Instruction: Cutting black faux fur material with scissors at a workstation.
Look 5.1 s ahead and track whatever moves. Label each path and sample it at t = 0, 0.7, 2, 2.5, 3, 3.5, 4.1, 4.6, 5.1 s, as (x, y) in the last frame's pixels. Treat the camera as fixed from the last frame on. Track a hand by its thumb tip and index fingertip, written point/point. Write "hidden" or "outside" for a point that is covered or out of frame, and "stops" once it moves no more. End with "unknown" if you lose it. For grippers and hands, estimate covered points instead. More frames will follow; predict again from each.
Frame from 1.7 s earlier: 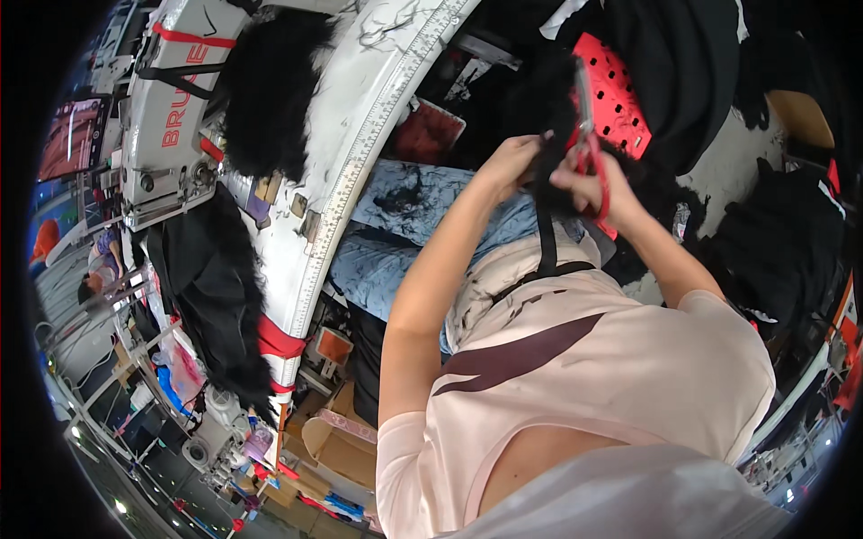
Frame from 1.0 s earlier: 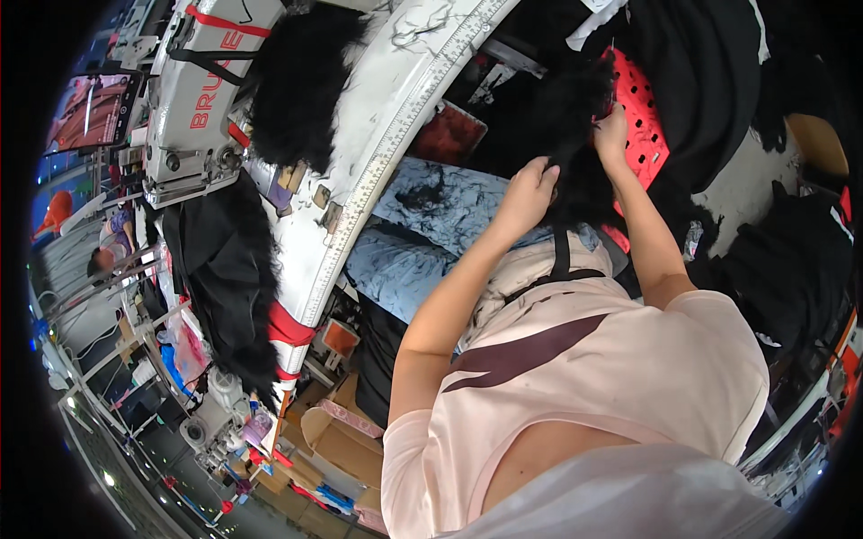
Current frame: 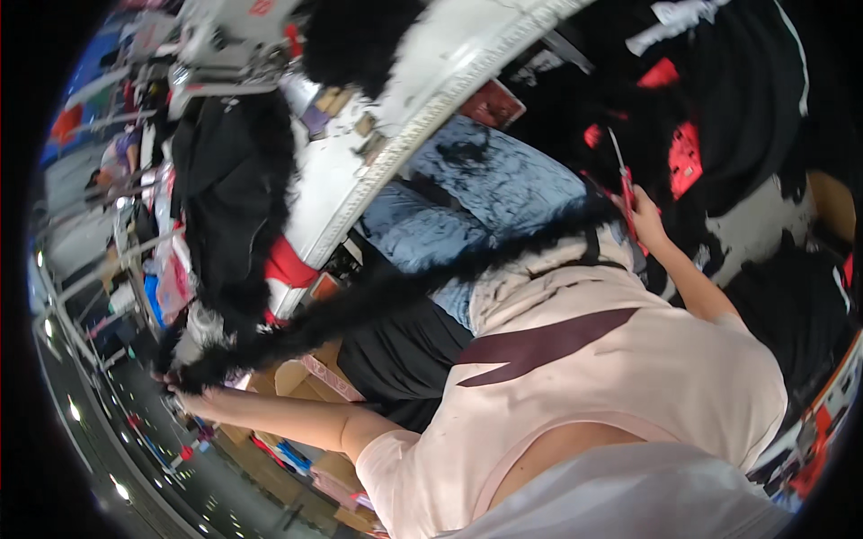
red-handled scissors: (627, 186) (425, 168) (440, 259) (434, 145) (422, 151) (465, 201) (479, 216) (466, 218) (407, 159)
long black faux fur strip: (391, 290) (398, 241) (425, 241) (407, 250) (416, 255) (402, 263) (404, 261) (404, 269) (423, 253)
left hand: (166, 380)/(158, 373) (371, 243)/(361, 228) (396, 210)/(417, 199) (398, 264)/(396, 252) (402, 245)/(404, 232) (376, 247)/(380, 242) (389, 248)/(393, 244) (392, 273)/(394, 267) (436, 288)/(426, 275)
right hand: (613, 198)/(628, 198) (403, 216)/(417, 208) (448, 301)/(454, 292) (419, 204)/(424, 190) (408, 213)/(411, 190) (485, 225)/(476, 196) (491, 238)/(496, 230) (465, 232)/(498, 243) (401, 220)/(410, 209)

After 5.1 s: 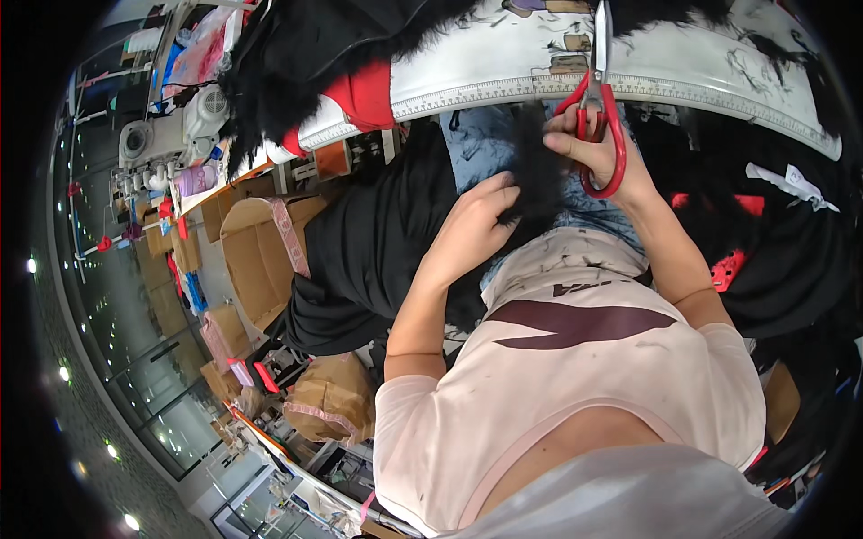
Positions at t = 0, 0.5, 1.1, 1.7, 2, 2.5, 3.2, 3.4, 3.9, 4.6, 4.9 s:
red-handled scissors: (597, 100) (609, 100) (620, 161) (576, 171) (575, 171) (581, 190) (591, 132) (608, 138) (627, 134) (680, 120) (678, 117)
long black faux fur strip: (535, 182) (541, 182) (519, 168) (514, 167) (516, 167) (525, 176) (529, 188) (536, 188) (549, 160) (522, 147) (519, 144)
left hand: (514, 221)/(515, 202) (511, 220)/(521, 197) (503, 146)/(491, 133) (492, 144)/(480, 128) (496, 147)/(485, 132) (503, 164)/(499, 149) (521, 173)/(528, 162) (523, 173)/(531, 163) (541, 175)/(540, 165) (455, 155)/(454, 150) (451, 152)/(449, 146)
right hand: (549, 139)/(557, 137) (553, 143)/(571, 130) (602, 174)/(607, 163) (567, 207)/(590, 183) (564, 207)/(588, 181) (569, 216)/(581, 220) (553, 175)/(569, 160) (560, 176)/(579, 162) (585, 163)/(604, 156) (637, 128)/(655, 129) (633, 125)/(654, 128)

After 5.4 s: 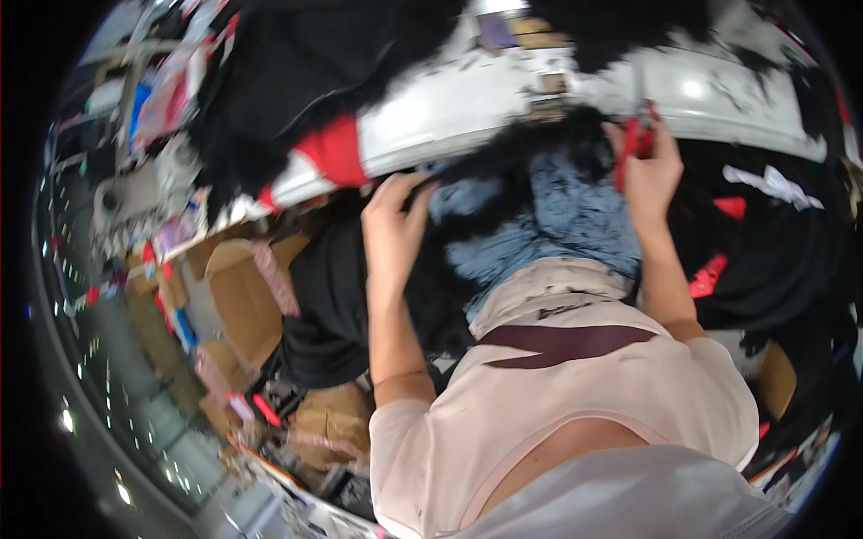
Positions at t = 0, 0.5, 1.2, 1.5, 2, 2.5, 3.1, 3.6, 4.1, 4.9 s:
red-handled scissors: (636, 128) (650, 120) (648, 121) (745, 71) (581, 130) (577, 129) (575, 120) (589, 118) (561, 120) (637, 159)
long black faux fur strip: (472, 168) (471, 153) (460, 147) (509, 84) (495, 180) (496, 185) (489, 195) (517, 196) (520, 193) (556, 185)
left hand: (433, 187)/(427, 176) (418, 167)/(414, 156) (397, 166)/(391, 158) (461, 109)/(446, 100) (519, 60)/(509, 60) (521, 60)/(511, 58) (505, 69)/(500, 55) (528, 157)/(522, 119) (533, 141)/(533, 120) (571, 188)/(568, 150)
right hand: (615, 127)/(629, 123) (621, 125)/(633, 121) (620, 123)/(632, 119) (712, 61)/(721, 61) (573, 160)/(577, 163) (567, 153)/(577, 160) (569, 136)/(586, 165) (548, 157)/(559, 145) (575, 146)/(574, 147) (590, 182)/(608, 172)

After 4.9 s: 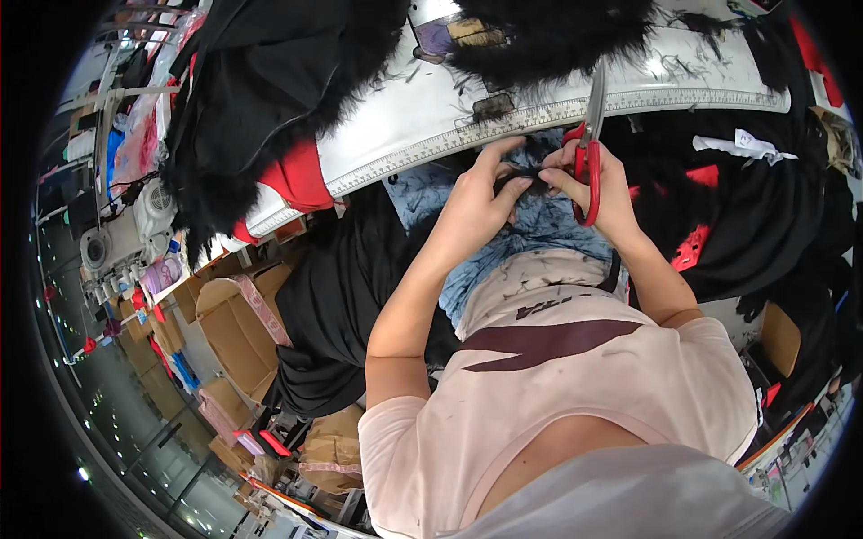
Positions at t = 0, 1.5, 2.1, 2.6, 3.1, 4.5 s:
red-handled scissors: (591, 141) (599, 104) (594, 125) (596, 117) (600, 107) (522, 114)
long black faux fur strip: (512, 182) (417, 160) (430, 179) (421, 171) (410, 159) (446, 197)
left hand: (526, 182)/(519, 145) (358, 186)/(350, 182) (363, 216)/(356, 210) (359, 212)/(351, 205) (357, 191)/(348, 185) (446, 63)/(435, 64)
right hand: (546, 173)/(563, 160) (574, 109)/(584, 105) (571, 128)/(581, 123) (569, 112)/(579, 108) (574, 111)/(581, 105) (523, 146)/(534, 144)

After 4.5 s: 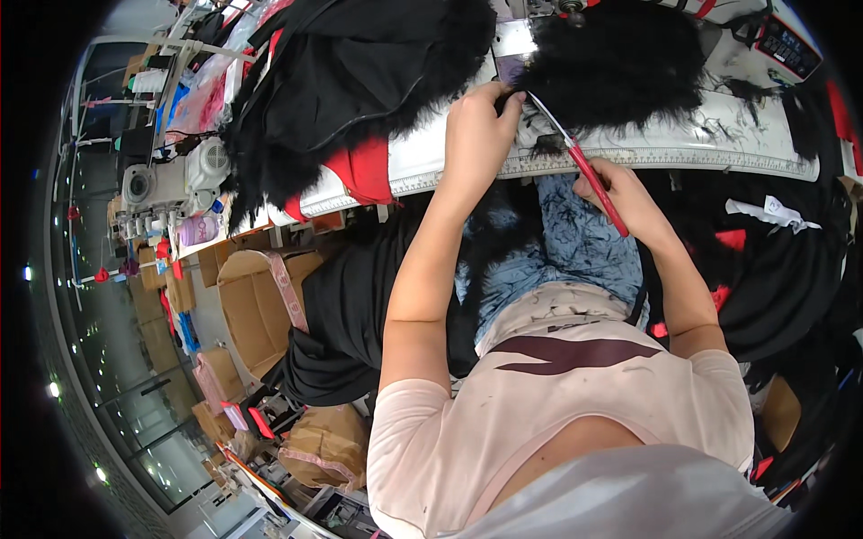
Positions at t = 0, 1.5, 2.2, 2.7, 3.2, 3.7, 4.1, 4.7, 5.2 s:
red-handled scissors: (577, 155) (590, 160) (651, 168) (636, 161) (647, 160) (648, 158) (721, 91) (569, 161) (569, 161)
long black faux fur strip: (499, 216) (513, 228) (519, 199) (499, 192) (481, 182) (476, 174) (496, 99) (491, 215) (493, 235)
left hand: (520, 97)/(510, 96) (534, 172)/(534, 149) (472, 204)/(470, 198) (429, 211)/(425, 203) (427, 194)/(424, 186) (419, 188)/(413, 180) (495, 100)/(484, 92) (506, 99)/(501, 96) (512, 106)/(501, 97)
right hand: (574, 183)/(582, 183) (564, 201)/(575, 186) (616, 171)/(630, 168) (615, 164)/(627, 161) (623, 159)/(632, 156) (622, 156)/(634, 157) (693, 92)/(699, 86) (560, 183)/(570, 187) (559, 177)/(573, 185)

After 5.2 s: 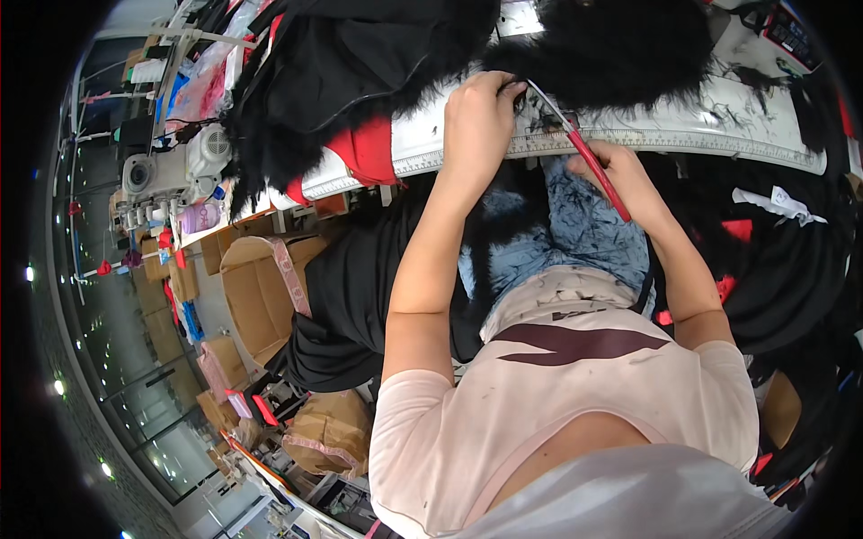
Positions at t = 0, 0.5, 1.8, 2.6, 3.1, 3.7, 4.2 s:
red-handled scissors: (577, 141) (566, 163) (666, 147) (646, 134) (645, 137) (617, 142) (587, 148)
long black faux fur strip: (499, 216) (492, 215) (533, 171) (492, 158) (490, 152) (517, 202) (507, 185)
left hand: (518, 84)/(508, 76) (486, 136)/(488, 131) (480, 191)/(475, 181) (426, 175)/(426, 164) (416, 170)/(414, 159) (524, 86)/(518, 89) (526, 87)/(517, 86)
right hand: (566, 157)/(581, 166) (562, 186)/(584, 193) (628, 153)/(642, 152) (630, 140)/(639, 135) (630, 141)/(638, 135) (610, 156)/(609, 157) (578, 171)/(585, 175)

